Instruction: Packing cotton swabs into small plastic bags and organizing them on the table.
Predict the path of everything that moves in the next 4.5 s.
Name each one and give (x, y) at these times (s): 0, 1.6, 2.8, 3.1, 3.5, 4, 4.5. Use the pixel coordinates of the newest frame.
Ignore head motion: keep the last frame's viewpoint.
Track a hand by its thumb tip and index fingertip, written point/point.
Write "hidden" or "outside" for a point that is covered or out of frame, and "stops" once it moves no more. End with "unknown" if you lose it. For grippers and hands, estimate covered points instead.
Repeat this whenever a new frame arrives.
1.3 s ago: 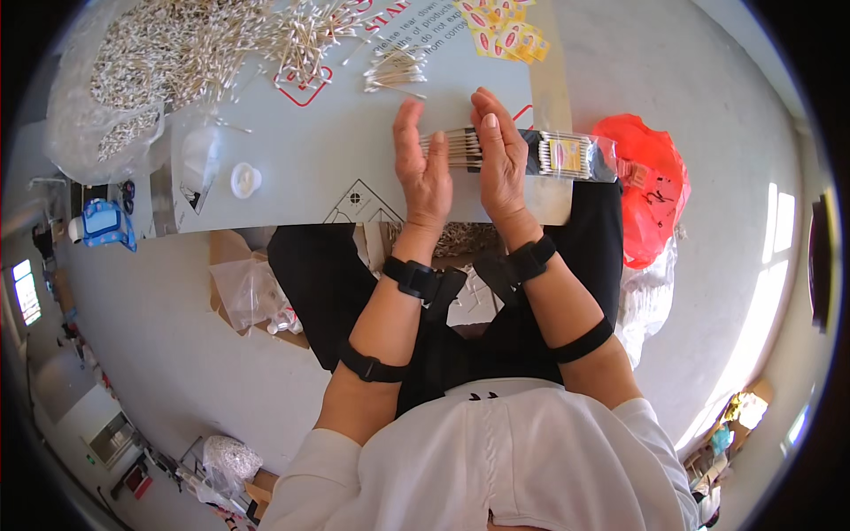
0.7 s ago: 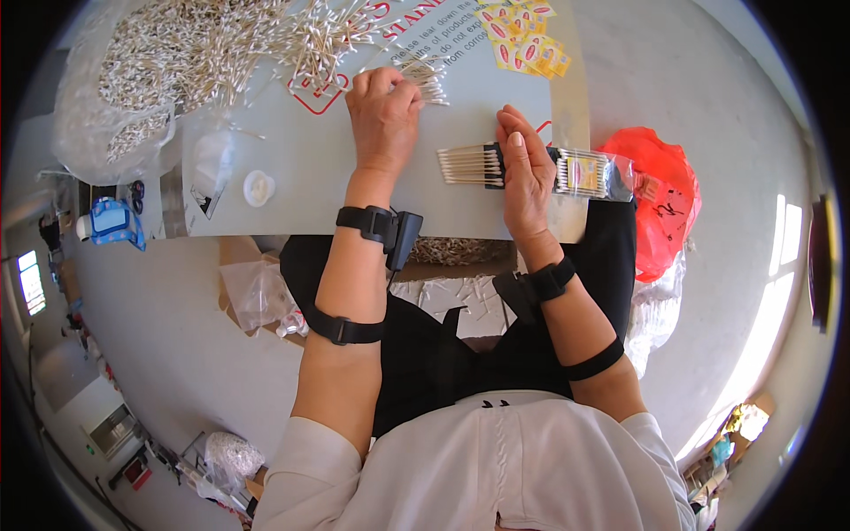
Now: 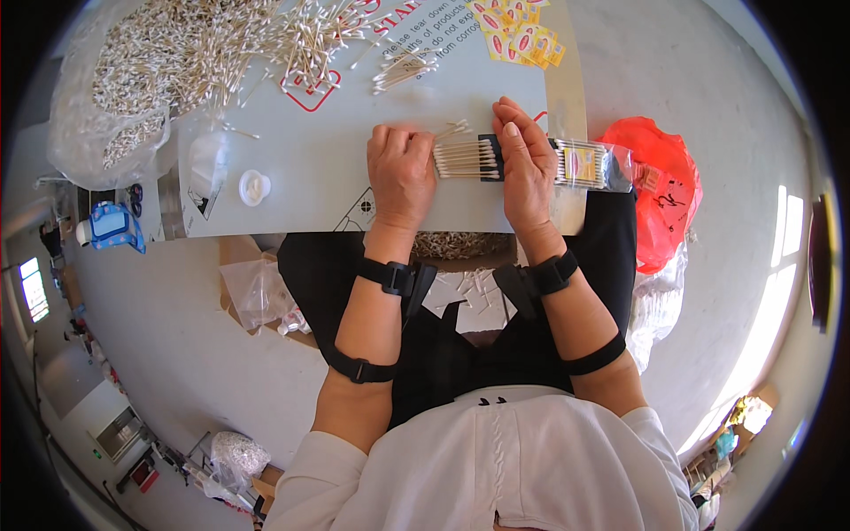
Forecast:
left hand: (426, 146)/(430, 136) (439, 128)/(437, 123) (444, 127)/(451, 112) (451, 119)/(447, 116) (443, 121)/(440, 115) (447, 126)/(445, 117) (421, 122)/(401, 95)

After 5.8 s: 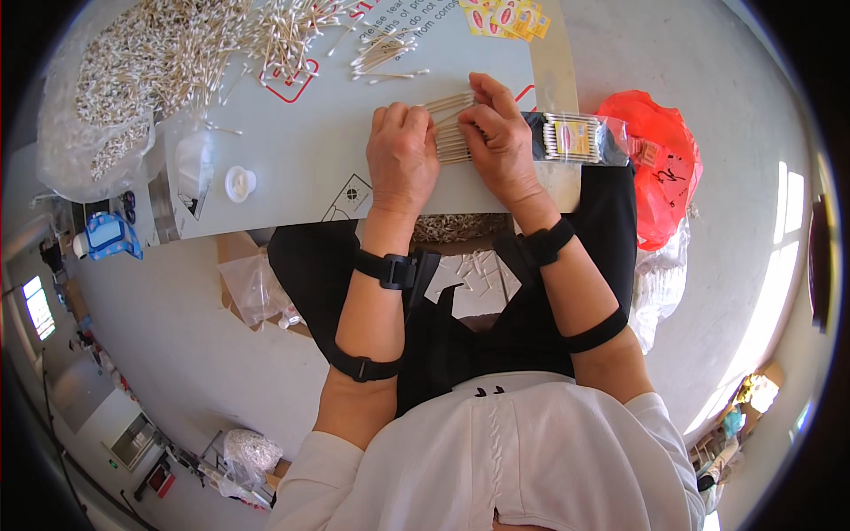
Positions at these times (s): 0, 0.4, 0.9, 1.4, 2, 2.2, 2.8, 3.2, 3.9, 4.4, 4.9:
left hand: (429, 129)/(428, 125) (429, 123)/(422, 120) (425, 115)/(424, 104) (403, 92)/(411, 70) (451, 161)/(448, 95) (458, 148)/(448, 85) (400, 112)/(389, 79) (479, 174)/(440, 101) unknown
right hand: (465, 122)/(464, 115) (467, 123)/(463, 117) (473, 122)/(468, 111) (500, 100)/(486, 76) (513, 86)/(496, 66) (508, 90)/(492, 70) (515, 91)/(499, 69) (505, 139)/(502, 132) (497, 143)/(496, 136) (496, 143)/(494, 137) (494, 132)/(491, 121)

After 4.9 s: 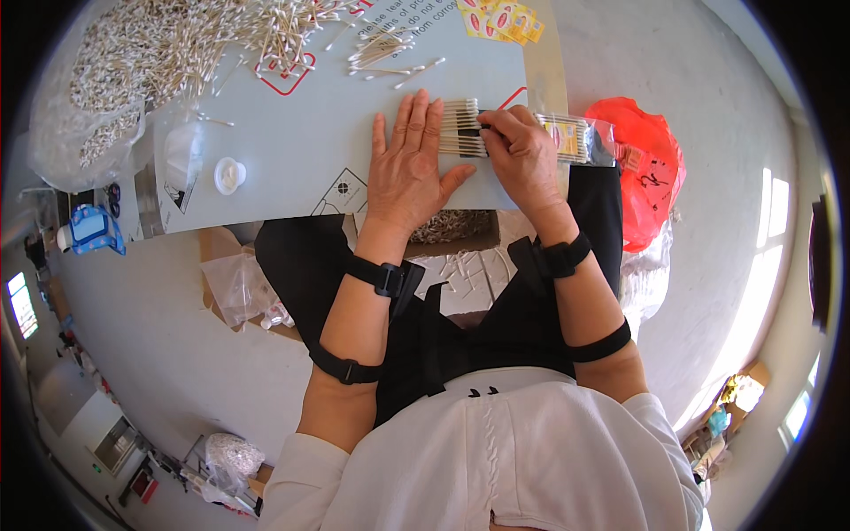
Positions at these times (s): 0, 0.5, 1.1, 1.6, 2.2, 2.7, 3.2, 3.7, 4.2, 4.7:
clear plastic swab bag with yellow label: (575, 139) (575, 139) (575, 139) (575, 139) (567, 139) (558, 136) (556, 137) (555, 137) (565, 138) (567, 140)
dark flat guide strip: (483, 130) (483, 130) (483, 130) (483, 130) (483, 130) (483, 130) (483, 130) (486, 131) (511, 131) (519, 136)
bunch of wooden cotton swabs: (454, 127) (455, 128) (454, 130) (450, 127) (483, 128) (509, 130) (522, 132) (536, 135) (553, 138) (556, 139)
right hand: (486, 131)/(483, 121) (485, 126)/(481, 114) (475, 150)/(466, 101) (473, 151)/(461, 114) (563, 137)/(568, 132) (566, 121)/(567, 97) (560, 123)/(559, 100) (600, 124)/(589, 113) (583, 115)/(571, 104) (618, 126)/(611, 116)

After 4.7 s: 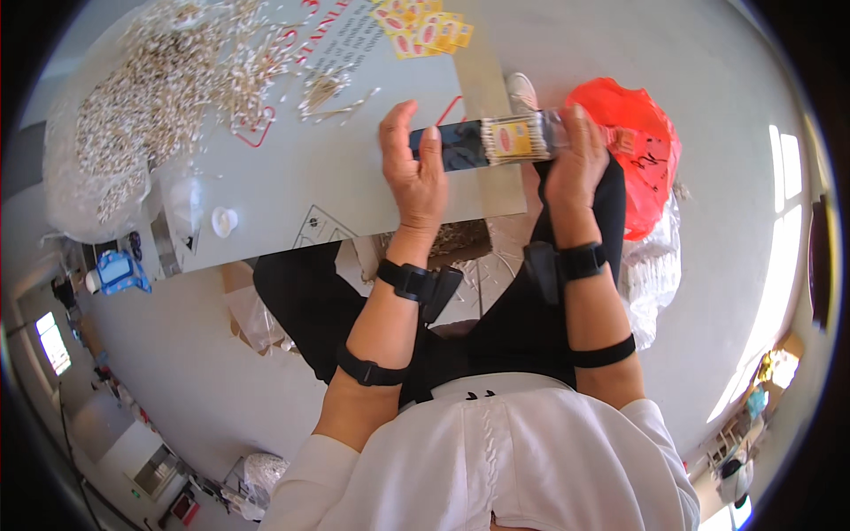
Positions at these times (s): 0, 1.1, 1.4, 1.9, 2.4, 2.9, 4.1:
dark flat guide strip: (458, 146) (419, 154) stops
bunch of wooden cotton swabs: (325, 90) (330, 84) (381, 128) (364, 142) (366, 131) (380, 129) (381, 136)
left hand: (430, 130)/(411, 103) (338, 121)/(332, 110) (367, 119)/(365, 116) (333, 116)/(323, 97) (330, 94)/(332, 82) (374, 133)/(363, 110) (353, 127)/(333, 104)
right hand: (573, 109)/(568, 100) (399, 146)/(400, 142) (402, 154)/(400, 140) (400, 152)/(394, 120) (400, 149)/(401, 136) (401, 148)/(403, 142) (419, 96)/(411, 75)

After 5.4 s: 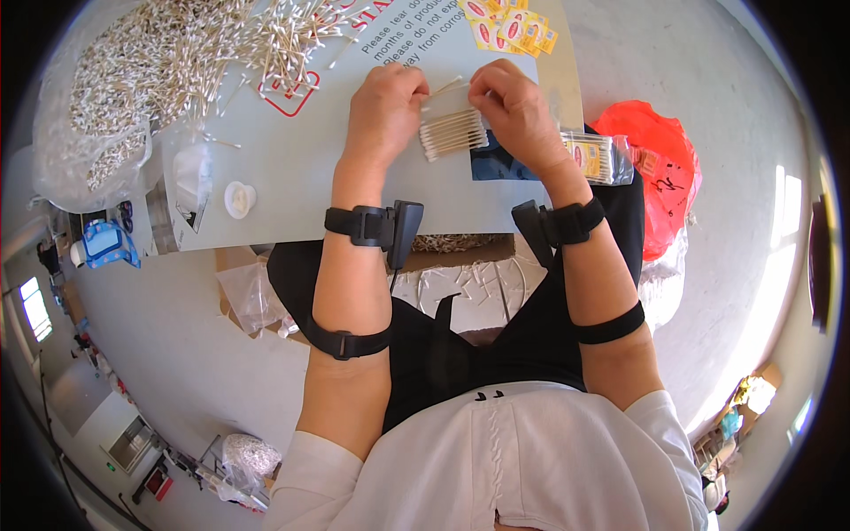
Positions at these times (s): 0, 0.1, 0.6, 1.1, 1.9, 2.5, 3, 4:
bunch of wooden cotton swabs: (453, 134) (453, 134) (463, 130) (479, 136) (464, 142) (466, 140) (474, 144) (461, 141)
left hand: (417, 95)/(416, 90) (417, 95)/(418, 91) (444, 111)/(434, 69) (486, 155)/(471, 94) (449, 103)/(444, 96) (449, 110)/(450, 105) (440, 118)/(429, 88) (438, 133)/(435, 120)
right hand: (477, 94)/(478, 95) (480, 79)/(483, 82) (461, 83)/(458, 82) (526, 113)/(509, 95) (523, 106)/(506, 94) (528, 103)/(509, 88) (520, 102)/(505, 80) (481, 134)/(481, 127)

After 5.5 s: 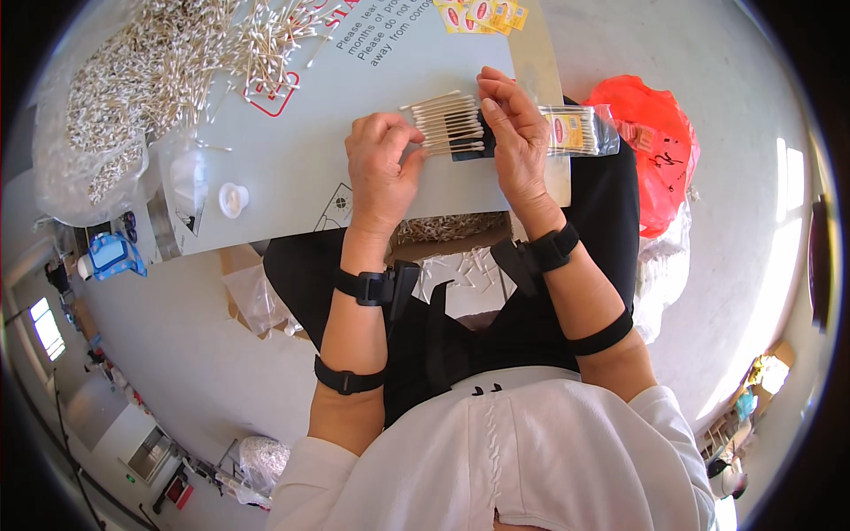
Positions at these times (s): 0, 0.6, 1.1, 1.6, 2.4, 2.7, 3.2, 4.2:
bunch of wooden cotton swabs: (448, 125) (455, 119) (455, 119) (454, 117) (452, 112) (463, 110) (458, 127) (471, 127)
left hand: (421, 150)/(418, 137) (449, 141)/(449, 139) (447, 141)/(448, 140) (446, 141)/(448, 140) (445, 140)/(446, 136) (467, 130)/(443, 83) (433, 110)/(407, 73) (445, 103)/(426, 72)
right hand: (486, 99)/(480, 84) (489, 98)/(480, 86) (485, 109)/(486, 95) (488, 128)/(488, 124) (482, 127)/(484, 127) (488, 132)/(492, 131) (487, 101)/(481, 78) (481, 99)/(474, 80)

